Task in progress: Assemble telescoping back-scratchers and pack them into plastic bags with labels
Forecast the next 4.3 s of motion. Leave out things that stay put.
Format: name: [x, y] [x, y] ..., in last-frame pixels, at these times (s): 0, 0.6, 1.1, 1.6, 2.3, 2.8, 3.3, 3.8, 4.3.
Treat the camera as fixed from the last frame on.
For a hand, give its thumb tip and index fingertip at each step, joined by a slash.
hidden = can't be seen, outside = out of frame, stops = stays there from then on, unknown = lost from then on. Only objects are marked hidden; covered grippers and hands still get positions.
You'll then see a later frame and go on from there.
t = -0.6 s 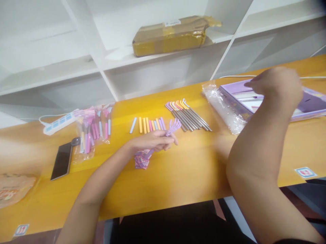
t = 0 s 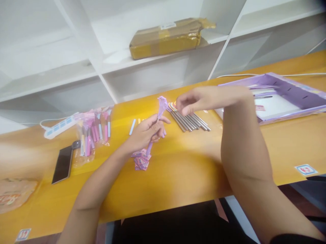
purple claw back-scratcher: [159, 117] [164, 93] [151, 112] [151, 119] [151, 128] [150, 129] [144, 154] [143, 160] [144, 163]
purple handle grip: [150, 146] [141, 114] [128, 116] [127, 118] [124, 120] [128, 125] [132, 131] [130, 133] [129, 132]
left hand: [166, 122]/[168, 126] [146, 118]/[137, 126] [130, 107]/[124, 120] [126, 109]/[125, 121] [121, 106]/[119, 120] [131, 110]/[125, 123] [144, 121]/[128, 129] [140, 125]/[127, 130] [139, 126]/[126, 130]
right hand: [173, 115]/[180, 117] [151, 94]/[170, 103] [129, 113]/[140, 125] [133, 118]/[142, 127] [128, 119]/[145, 133] [126, 127]/[132, 127] unknown

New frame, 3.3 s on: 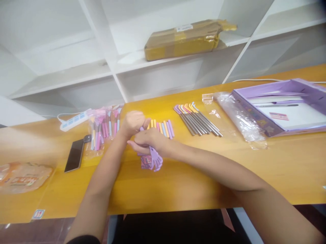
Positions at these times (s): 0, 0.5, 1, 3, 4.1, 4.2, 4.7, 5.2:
purple claw back-scratcher: [152, 152] [151, 158] [151, 161] [207, 108] [203, 118] [202, 117] [202, 117] hidden
pink claw back-scratcher: hidden hidden hidden hidden hidden hidden [116, 118] [119, 112]
left hand: [154, 120]/[138, 126] [149, 124]/[136, 128] [149, 124]/[135, 128] [140, 125]/[134, 132] unknown

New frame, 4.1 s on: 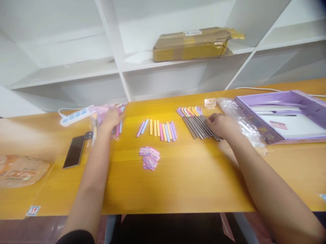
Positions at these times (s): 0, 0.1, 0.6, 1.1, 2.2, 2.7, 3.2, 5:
pink claw back-scratcher: hidden hidden [119, 116] [125, 109] [155, 135] [150, 136] [132, 125] [192, 118]
pink handle grip: hidden hidden [120, 132] [118, 133] [134, 167] [124, 165] [114, 163] [171, 131]
pink paper label: hidden hidden hidden [133, 85] [179, 99] [186, 103] [153, 152] [150, 155]
clear plastic bag: hidden hidden [118, 122] [122, 115] [166, 134] [157, 132] [135, 114] [240, 106]
right hand: [207, 119]/[209, 121] [209, 117]/[210, 119] [209, 114]/[208, 116] [184, 102]/[183, 100] [190, 91]/[188, 87] [193, 89]/[190, 100] [151, 150]/[153, 147] [238, 106]/[237, 107]

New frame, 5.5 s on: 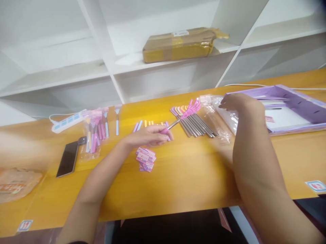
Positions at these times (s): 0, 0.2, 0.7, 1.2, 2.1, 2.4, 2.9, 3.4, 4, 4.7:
pink claw back-scratcher: [183, 117] [184, 116] [184, 118] [168, 125] [190, 97] [196, 89] [174, 117] [174, 119] [180, 122] [180, 122]
pink handle grip: [164, 131] [164, 130] [157, 125] [145, 119] [103, 112] [116, 119] [133, 130] [138, 130] stops
blue claw back-scratcher: [117, 114] [117, 114] [117, 114] [117, 114] [117, 114] [117, 114] [117, 114] [116, 113] [143, 111] [150, 113]
blue handle grip: [117, 127] [117, 127] [117, 127] [117, 127] [117, 127] [117, 127] [117, 127] [116, 130] [115, 135] hidden
pink paper label: hidden hidden hidden hidden hidden hidden hidden hidden [158, 96] [166, 97]
clear plastic bag: [117, 119] [117, 119] [117, 119] [117, 119] [117, 119] [117, 119] [117, 119] [116, 119] [141, 111] [154, 109]
left hand: [171, 139]/[170, 141] [170, 138]/[170, 141] [159, 129]/[155, 133] [145, 113]/[141, 121] [107, 114]/[107, 118] [118, 121]/[117, 122] [136, 126]/[134, 127] [120, 119]/[116, 115] [135, 126]/[139, 119] [150, 123]/[151, 124]

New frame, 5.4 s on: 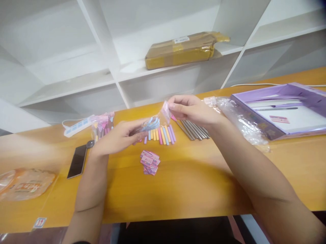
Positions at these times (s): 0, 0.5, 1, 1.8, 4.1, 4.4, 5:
blue claw back-scratcher: [147, 126] [130, 119] [154, 121] [181, 119] [190, 138] [179, 151] [173, 161]
blue handle grip: hidden hidden [136, 152] [176, 152] [169, 156] [155, 150] [149, 147]
pink paper label: [166, 111] [164, 125] [149, 161] stops
clear plastic bag: [150, 124] [133, 114] [155, 117] [188, 110] [219, 118] stops
left hand: [148, 134]/[154, 127] [133, 127]/[137, 121] [161, 128]/[154, 132] [176, 173]/[176, 170] [175, 158]/[170, 165] [157, 150]/[157, 152] [150, 141]/[147, 146]
right hand: [168, 105]/[170, 112] [162, 123]/[168, 125] [155, 119]/[164, 129] [197, 77]/[186, 93] [184, 134]/[200, 130] [162, 152]/[171, 151] [154, 151]/[164, 160]

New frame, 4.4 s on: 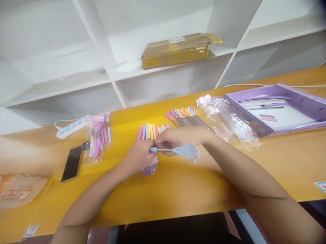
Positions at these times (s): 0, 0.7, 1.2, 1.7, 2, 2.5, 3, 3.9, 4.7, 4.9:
blue claw back-scratcher: [177, 150] [172, 160] [199, 117] [175, 121] [174, 122] [174, 125] stops
blue handle grip: [153, 150] [147, 147] [126, 128] [138, 133] stops
pink back-scratcher in clear bag: hidden hidden hidden hidden [98, 140] [100, 139] [146, 173] [144, 188] [151, 202] [149, 198]
pink paper label: hidden hidden hidden hidden hidden hidden [166, 144] [163, 156] [164, 150] [145, 160]
left hand: [155, 150]/[155, 152] [148, 141]/[145, 146] [129, 133]/[126, 128] [140, 138]/[139, 133] [125, 131]/[127, 127] [102, 130]/[94, 126] [154, 166]/[162, 147] [158, 183]/[165, 162] [163, 204]/[173, 199] [162, 200]/[173, 196]
right hand: [160, 152]/[169, 150] [152, 151]/[162, 160] [180, 120]/[185, 126] [177, 124]/[181, 125] [178, 126]/[180, 126] [179, 138]/[183, 140] [171, 147]/[174, 142] [170, 152]/[165, 150] [165, 144]/[167, 149] [161, 151]/[160, 151]

